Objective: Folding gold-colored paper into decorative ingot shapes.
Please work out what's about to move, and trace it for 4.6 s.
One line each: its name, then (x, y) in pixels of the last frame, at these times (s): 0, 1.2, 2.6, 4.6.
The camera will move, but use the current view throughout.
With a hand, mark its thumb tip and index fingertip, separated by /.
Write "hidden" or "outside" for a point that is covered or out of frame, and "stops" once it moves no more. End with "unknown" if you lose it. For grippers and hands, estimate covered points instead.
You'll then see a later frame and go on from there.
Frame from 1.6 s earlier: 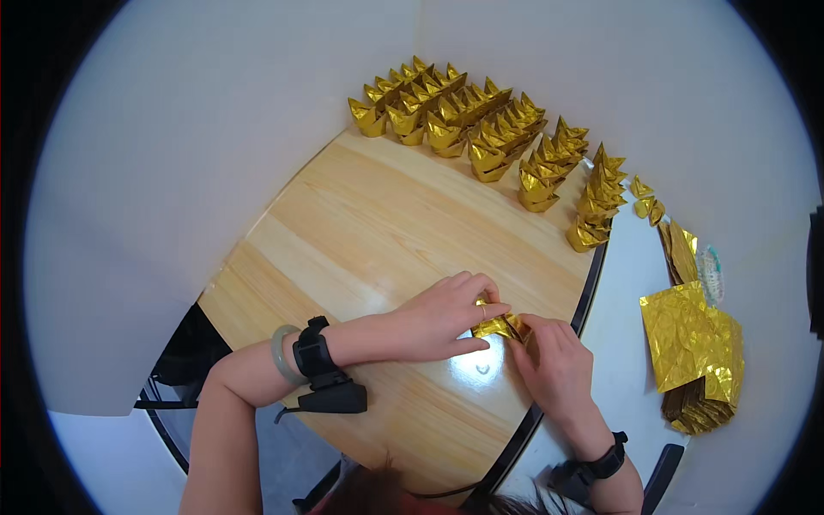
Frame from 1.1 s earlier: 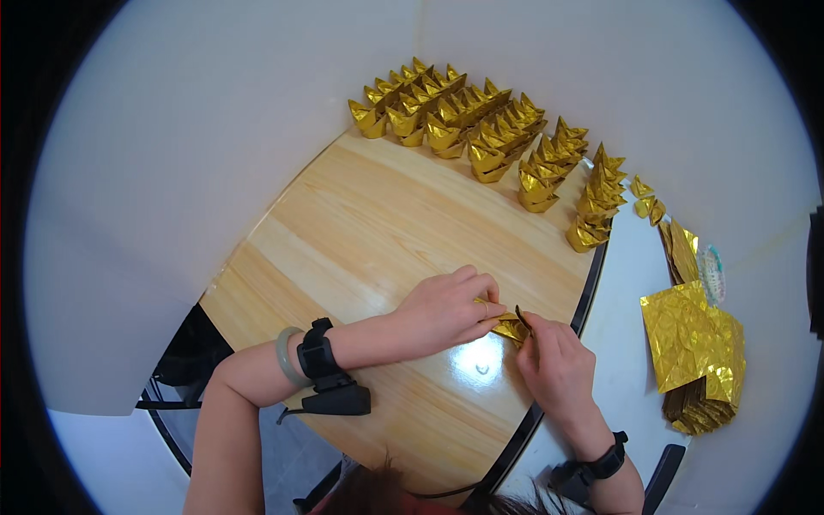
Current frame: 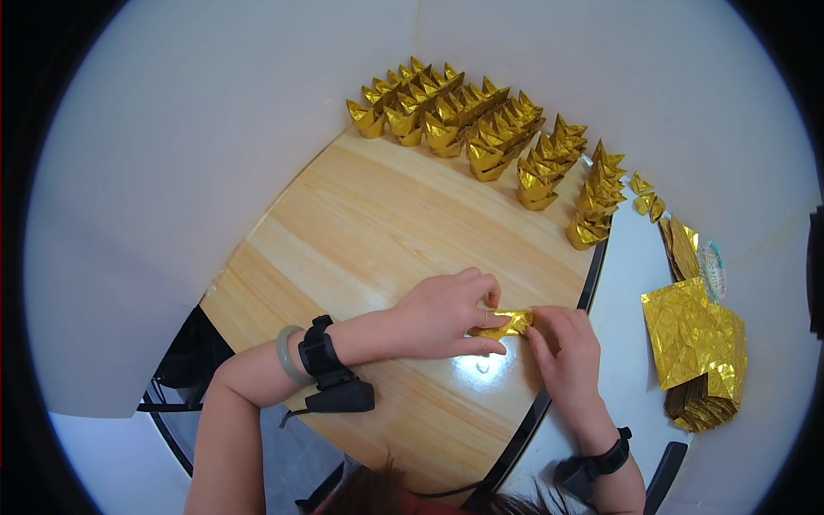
gold paper ingot: (507, 323) (488, 337) (519, 341) (503, 335)
left hand: (491, 339)/(502, 327) (464, 319)/(484, 323) (470, 387)/(499, 322) (472, 346)/(491, 334)
right hand: (524, 338)/(531, 320) (516, 357)/(499, 328) (557, 367)/(551, 330) (524, 336)/(513, 317)

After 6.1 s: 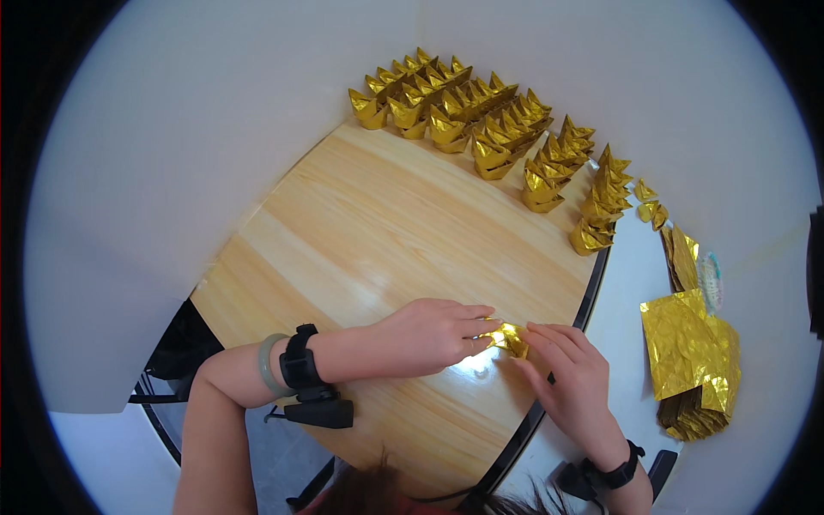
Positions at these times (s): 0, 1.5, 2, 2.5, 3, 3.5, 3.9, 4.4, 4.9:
left hand: (460, 350)/(484, 336) (455, 343)/(485, 346) (481, 350)/(489, 333) (492, 351)/(494, 338) (488, 332)/(491, 318) (489, 337)/(494, 325) (494, 328)/(500, 316) (496, 334)/(508, 326) (496, 323)/(510, 334)
right hand: (522, 362)/(529, 337) (515, 351)/(531, 326) (501, 349)/(512, 331) (507, 346)/(506, 349) (505, 345)/(505, 349) (521, 339)/(514, 338) (527, 332)/(505, 310) (528, 330)/(506, 330) (534, 331)/(516, 326)

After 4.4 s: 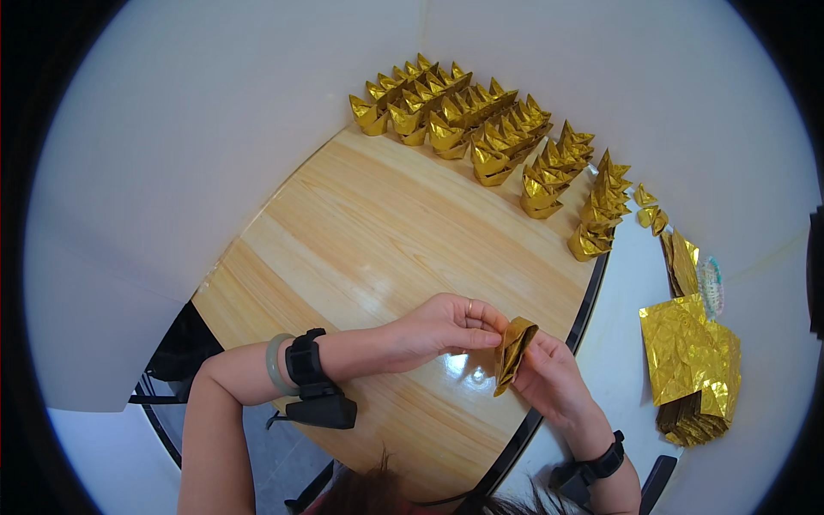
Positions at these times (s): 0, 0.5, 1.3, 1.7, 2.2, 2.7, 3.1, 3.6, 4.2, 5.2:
gold paper ingot: (514, 351) (503, 359) (517, 341) (515, 333) (490, 357) (468, 358) (486, 368) (488, 371) (490, 367) (593, 233)
left hand: (494, 340)/(507, 332) (495, 329)/(509, 340) (495, 317)/(503, 334) (488, 311)/(499, 331) (498, 324)/(497, 344) (487, 323)/(489, 310) (470, 370)/(470, 354) (471, 366)/(467, 359) (469, 375)/(474, 367) (480, 352)/(481, 346)
right hand: (527, 336)/(505, 336) (532, 337)/(515, 332) (535, 337)/(517, 312) (537, 346)/(519, 315) (510, 375)/(526, 333) (501, 371)/(507, 354) (514, 383)/(517, 374) (511, 391)/(509, 378) (523, 388)/(517, 382) (618, 250)/(618, 241)

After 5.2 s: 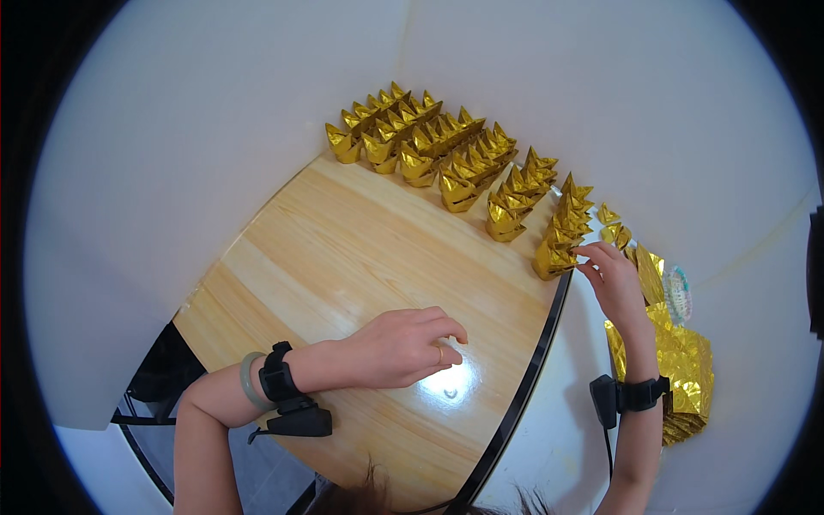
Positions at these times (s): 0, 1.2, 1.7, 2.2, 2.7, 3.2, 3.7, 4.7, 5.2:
gold foil paper sheet: (653, 345) (607, 361) (502, 369) (476, 368) (454, 358) (456, 357) (437, 360) (466, 353) (461, 363)
left hand: (451, 368)/(452, 363) (440, 377)/(446, 374) (448, 368)/(476, 331) (434, 325)/(453, 312) (434, 366)/(465, 324) (428, 338)/(441, 285) (442, 329)/(453, 275) (434, 352)/(440, 345) (427, 345)/(423, 334)
right hand: (581, 267)/(581, 259) (584, 383)/(622, 349) (492, 408)/(502, 360) (521, 350)/(508, 334) (448, 421)/(468, 341) (446, 449)/(467, 366) (423, 437)/(436, 363) (469, 384)/(475, 351) (463, 373)/(465, 354)

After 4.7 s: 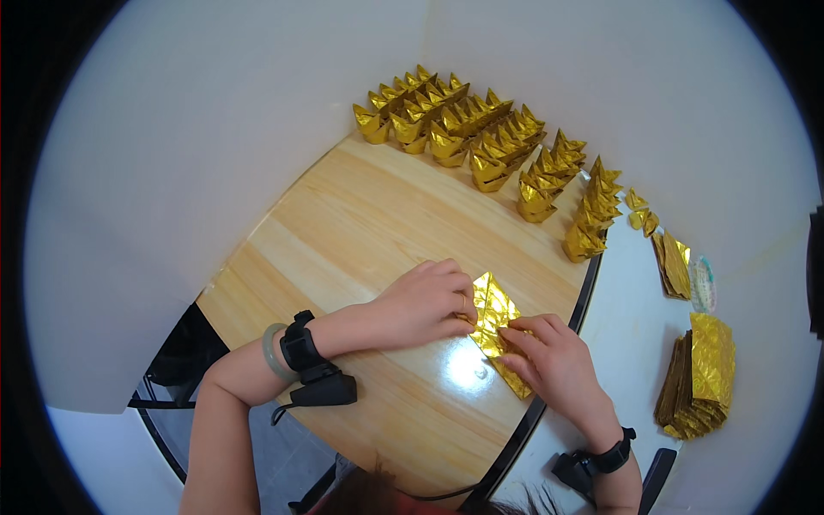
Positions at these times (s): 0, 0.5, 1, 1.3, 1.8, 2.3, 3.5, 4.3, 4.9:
gold foil paper sheet: (500, 332) (495, 341) (503, 344) (503, 346) (498, 358) (502, 360) (505, 353) (502, 344) (490, 349)
left hand: (465, 333)/(471, 326) (458, 326)/(454, 314) (452, 323)/(451, 311) (452, 320)/(453, 303) (441, 332)/(451, 327) (451, 338)/(466, 340) (457, 355)/(486, 373) (460, 359)/(493, 366) (464, 346)/(476, 320)
right hand: (499, 366)/(506, 333) (494, 354)/(496, 335) (499, 326)/(507, 295) (500, 327)/(504, 301) (507, 338)/(498, 331) (521, 360)/(498, 344) (529, 395)/(514, 377) (521, 349)/(526, 325) (526, 361)/(536, 345)

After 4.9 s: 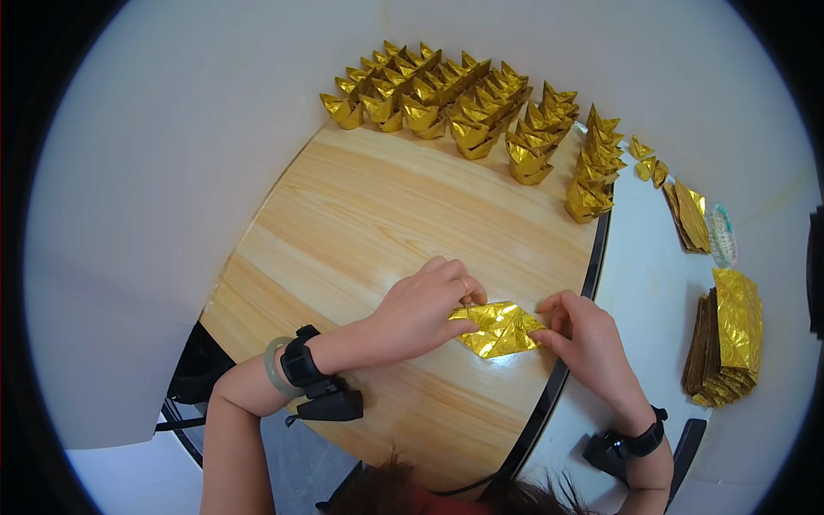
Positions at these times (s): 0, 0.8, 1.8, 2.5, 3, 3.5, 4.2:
gold foil paper sheet: (497, 328) (494, 309) (502, 323) (502, 334) (509, 334) (504, 325) (505, 323)
left hand: (469, 328)/(479, 299) (465, 322)/(480, 303) (466, 341)/(490, 307) (466, 353)/(476, 333) (469, 376)/(470, 348) (476, 344)/(472, 334) (475, 335)/(485, 319)
right hand: (538, 337)/(548, 318) (531, 338)/(529, 324) (531, 390)/(561, 304) (533, 354)/(527, 333) (534, 360)/(525, 339) (532, 331)/(531, 313) (528, 321)/(526, 303)

